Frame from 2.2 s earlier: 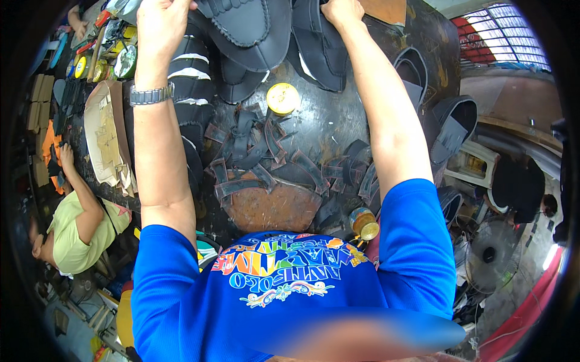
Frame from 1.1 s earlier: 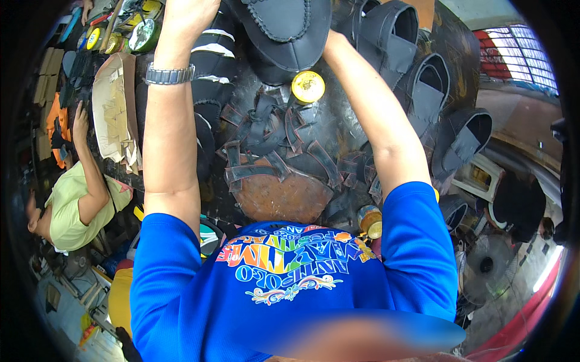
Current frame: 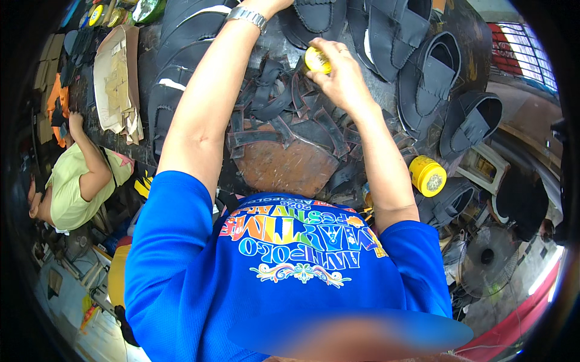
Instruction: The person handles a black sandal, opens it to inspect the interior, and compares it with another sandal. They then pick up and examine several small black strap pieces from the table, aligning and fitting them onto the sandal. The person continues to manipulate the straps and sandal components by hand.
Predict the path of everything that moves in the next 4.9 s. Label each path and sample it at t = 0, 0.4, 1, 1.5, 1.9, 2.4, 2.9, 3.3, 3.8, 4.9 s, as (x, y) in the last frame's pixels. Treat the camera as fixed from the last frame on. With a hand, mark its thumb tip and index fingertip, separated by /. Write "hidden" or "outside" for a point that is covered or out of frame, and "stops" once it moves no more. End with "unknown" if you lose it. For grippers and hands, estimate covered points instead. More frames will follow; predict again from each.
black leather shoe upper: (314, 13) (315, 26) stops
small glue jar with yellow lid: (318, 61) (267, 38) (257, 45) stops
bunch of black leather straps: (270, 98) (270, 98) (270, 95) (268, 94) (261, 96) (247, 98) stops
black leather strap piece: hidden hidden hidden hidden hidden (352, 132) (359, 128) (379, 135) (365, 142) (349, 135)
left hand: outside (240, 67)/(241, 60) (270, 111)/(272, 104) (261, 108)/(267, 98) (303, 103)/(318, 80) (281, 103)/(282, 91) (326, 128)/(340, 118) (342, 144)/(348, 130) (351, 139)/(356, 139) (341, 135)/(344, 134)
right hand: (310, 71)/(313, 39) (260, 44)/(263, 18) (294, 81)/(303, 66) (292, 108)/(286, 91) (356, 103)/(365, 88) (343, 139)/(356, 122) (364, 126)/(368, 122) (394, 133)/(395, 130) (382, 143)/(386, 136) (359, 134)/(373, 118)

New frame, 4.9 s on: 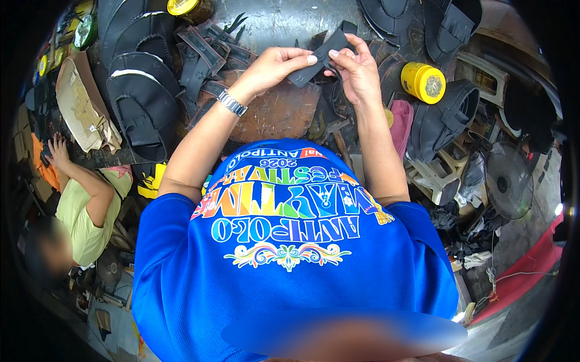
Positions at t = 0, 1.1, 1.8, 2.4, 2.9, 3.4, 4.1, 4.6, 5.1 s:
black leather strap piece: (321, 58) (301, 18) (318, 2) outside (393, 8) stops
black leather strap piece: (348, 29) (348, 29) (348, 29) (348, 29) (348, 29) (354, 39) (334, 38) (357, 31) (460, 41)
left hand: (311, 59)/(315, 59) (281, 22)/(280, 9) (297, 17)/(299, 2) (292, 30)/(291, 11) (316, 45)/(323, 31) (308, 55)/(316, 45) (326, 45)/(330, 39) (329, 33)/(330, 29) (337, 53)/(342, 52)
right hand: (331, 53)/(342, 35) (324, 14)/(336, 6) (331, 4)/outside outside (409, 16)/(425, 19) (341, 56)/(360, 40) (342, 65)/(358, 34) (373, 52)/(394, 29) (457, 53)/(472, 47)

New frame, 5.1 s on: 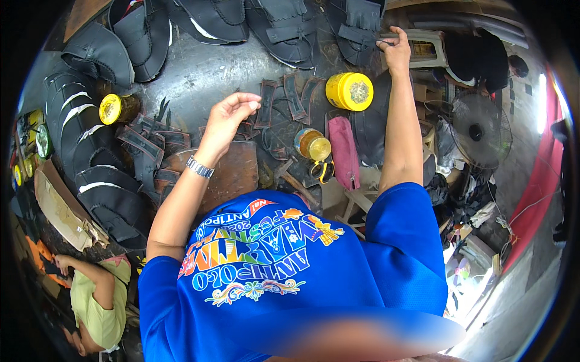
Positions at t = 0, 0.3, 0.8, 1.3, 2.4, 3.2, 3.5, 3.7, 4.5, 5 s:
black leather strap piece: (362, 35) (335, 56) stops
black leather strap piece: (311, 93) (311, 93) (292, 89) (273, 96) (263, 107) (222, 101) (168, 74) (169, 74) (162, 78) (162, 78)
black leather strap piece: hidden hidden hidden hidden hidden hidden hidden hidden (274, 99) (270, 118)
left hand: (254, 104)/(259, 100) (241, 109)/(246, 102) (239, 113)/(244, 107) (265, 97)/(286, 99) (237, 107)/(254, 105) (212, 107)/(210, 96) (166, 87)/(151, 69) (175, 100)/(159, 78) (189, 93)/(183, 78) (272, 124)/(270, 110)
right hand: (376, 42)/(389, 27) (377, 39)/(402, 29) (300, 110)/(299, 93) (278, 124)/(273, 112) (298, 91)/(295, 73) (252, 91)/(255, 73) (183, 68)/(192, 51) (182, 66)/(190, 51) (292, 93)/(274, 79) (286, 107)/(280, 95)

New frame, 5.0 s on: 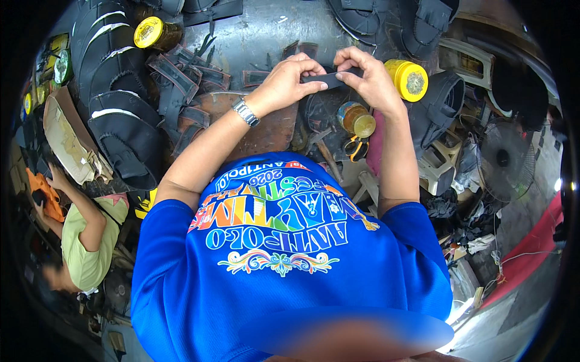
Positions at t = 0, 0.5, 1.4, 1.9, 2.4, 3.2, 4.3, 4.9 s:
black leather strap piece: (324, 81) (313, 71) (379, 49) (408, 42) stops
black leather strap piece: (308, 50) (308, 50) (308, 50) (308, 50) (300, 66) (301, 75) (251, 130) (216, 120)
left hand: (322, 88)/(322, 73) (292, 71)/(295, 61) (324, 62)/(332, 49) (258, 57)/(261, 46) (282, 84)/(291, 76) (311, 86)/(315, 79) (278, 129)/(280, 127) (255, 108)/(262, 98)
right hand: (341, 74)/(338, 61) (351, 76)/(345, 46) (412, 57)/(411, 36) (427, 45)/(444, 31) (322, 76)/(311, 71) (335, 64)/(329, 60) (312, 85)/(318, 85) (319, 87)/(305, 63)

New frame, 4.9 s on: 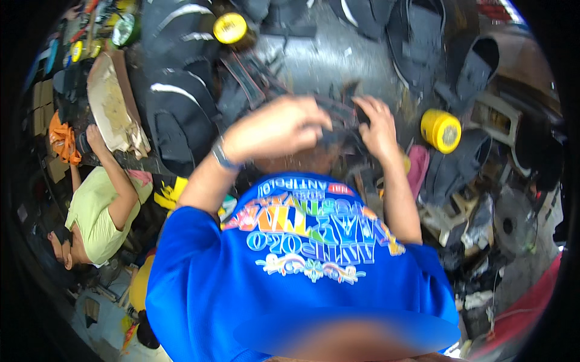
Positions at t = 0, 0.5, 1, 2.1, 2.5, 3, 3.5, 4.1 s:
black leather strap piece: (322, 134) (298, 93) (269, 106) (278, 126) (257, 132) (273, 131) (294, 131) (284, 133)
black leather strap piece: (337, 110) (323, 111) (351, 118) (353, 120) stops
left hand: (316, 131)/(324, 123) (294, 92)/(295, 83) (273, 106)/(270, 103) (275, 130)/(272, 124) (254, 136)/(246, 139) (270, 132)/(265, 135) (293, 143)/(297, 138) (281, 135)/(289, 122)
right hand: (367, 124)/(359, 99) (340, 122)/(341, 104) (373, 125)/(368, 98) (330, 129)/(317, 101) (326, 140)/(311, 110) (310, 140)/(296, 110) (311, 139)/(299, 108) (321, 135)/(308, 107)

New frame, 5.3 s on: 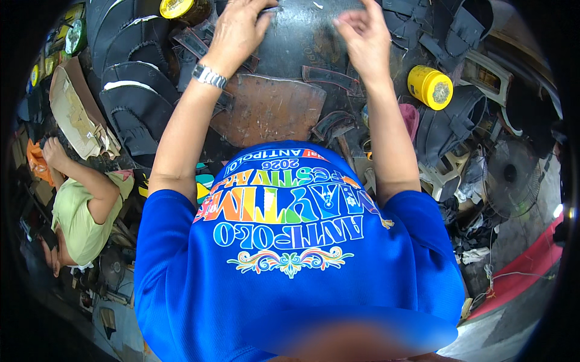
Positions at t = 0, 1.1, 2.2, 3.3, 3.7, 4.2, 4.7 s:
black leather strap piece: (263, 7) hidden outside stops
black leather strap piece: (330, 78) (387, 57) outside outside stops
black leather strap piece: hidden hidden (308, 63) (305, 65) (311, 55) (314, 54) (346, 29)
left hand: (273, 21)/(275, 10) (306, 69)/(300, 62) outside (295, 61)/(300, 45) (304, 60)/(297, 59) (300, 48)/(298, 43) (319, 33)/(322, 35)
right hand: (332, 24)/outside (388, 56)/(418, 44) (333, 7)/outside (323, 72)/(324, 45) (329, 68)/(332, 45) (304, 81)/(335, 35) (368, 42)/(385, 21)

